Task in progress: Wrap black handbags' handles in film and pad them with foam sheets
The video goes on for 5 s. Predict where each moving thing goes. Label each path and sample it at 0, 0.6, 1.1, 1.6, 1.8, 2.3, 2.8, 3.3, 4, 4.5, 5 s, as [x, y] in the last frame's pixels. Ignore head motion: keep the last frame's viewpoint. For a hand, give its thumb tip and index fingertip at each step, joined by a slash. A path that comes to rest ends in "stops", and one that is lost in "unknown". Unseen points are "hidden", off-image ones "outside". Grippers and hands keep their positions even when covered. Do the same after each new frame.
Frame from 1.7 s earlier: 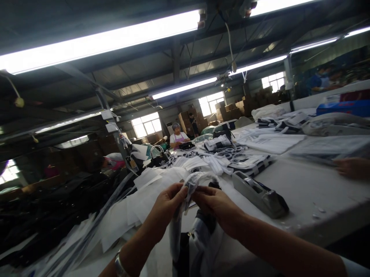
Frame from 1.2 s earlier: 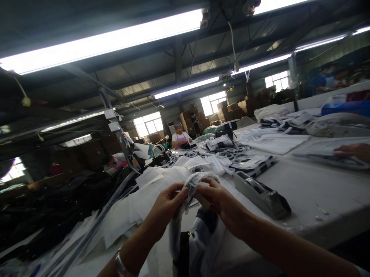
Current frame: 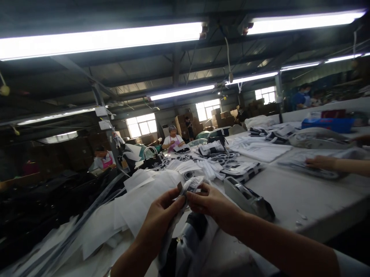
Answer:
checkered handbag with film-wrapped strap: [190, 240] [186, 238] [190, 236] [194, 238] [194, 242] [196, 248] [199, 243] [200, 247] [201, 242] [207, 236] [206, 239]
left hand: [187, 196]/[185, 188] [186, 195]/[186, 191] [186, 196]/[183, 192] [181, 198]/[181, 197] [184, 200]/[182, 197] [179, 201]/[177, 199] [178, 206]/[179, 206] [177, 217]/[184, 203] [184, 203]/[182, 198] [182, 197]/[177, 197] [183, 196]/[179, 196]
right hand: [186, 192]/[188, 187] [189, 196]/[191, 185] [186, 194]/[189, 185] [185, 196]/[185, 195] [182, 199]/[185, 193] [180, 200]/[184, 196] [182, 200]/[185, 197] [184, 201]/[185, 195] [185, 203]/[185, 192] [239, 188]/[237, 191] [248, 188]/[251, 194]

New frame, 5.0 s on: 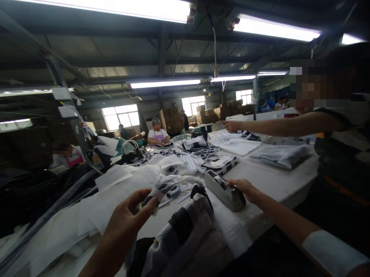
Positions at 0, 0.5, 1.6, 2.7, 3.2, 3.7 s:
checkered handbag with film-wrapped strap: [182, 237] [179, 235] [166, 245] [172, 244] stops
piece of clear tape: hidden [231, 191] [162, 199] hidden hidden hidden
left hand: [160, 194]/[156, 193] [160, 193]/[156, 191] [165, 207]/[162, 198] [161, 203]/[162, 201] [160, 201]/[160, 200] [161, 198]/[158, 198]
right hand: [226, 180]/[228, 185] [234, 189]/[235, 193] [162, 200]/[167, 216] [163, 207]/[163, 217] [167, 204]/[165, 216] [170, 198]/[165, 187]

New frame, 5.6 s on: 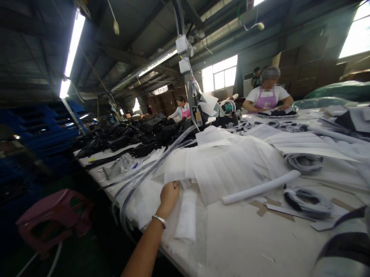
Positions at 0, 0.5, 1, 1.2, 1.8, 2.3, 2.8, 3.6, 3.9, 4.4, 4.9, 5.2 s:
brown hang tag with string: hidden hidden [252, 245] outside hidden hidden outside hidden hidden hidden hidden outside
left hand: [181, 182]/[178, 182] [184, 172]/[184, 175] [224, 178]/[224, 179] unknown

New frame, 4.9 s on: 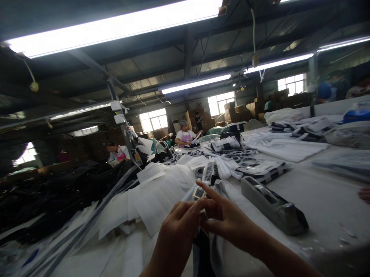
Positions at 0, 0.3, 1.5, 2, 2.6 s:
checkered handbag with film-wrapped strap: [208, 235] [208, 235] [219, 236] [216, 232] [220, 227]
brown hang tag with string: [202, 215] [192, 228] [184, 244] [184, 244] hidden
left hand: [196, 216]/[208, 200] [192, 225]/[187, 206] [170, 238]/[169, 227] [192, 237]/[190, 224] [201, 239]/[186, 223]
right hand: [201, 222]/[197, 182] [208, 203]/[205, 190] [195, 209]/[186, 207] [197, 204]/[189, 203] [199, 202]/[191, 201]

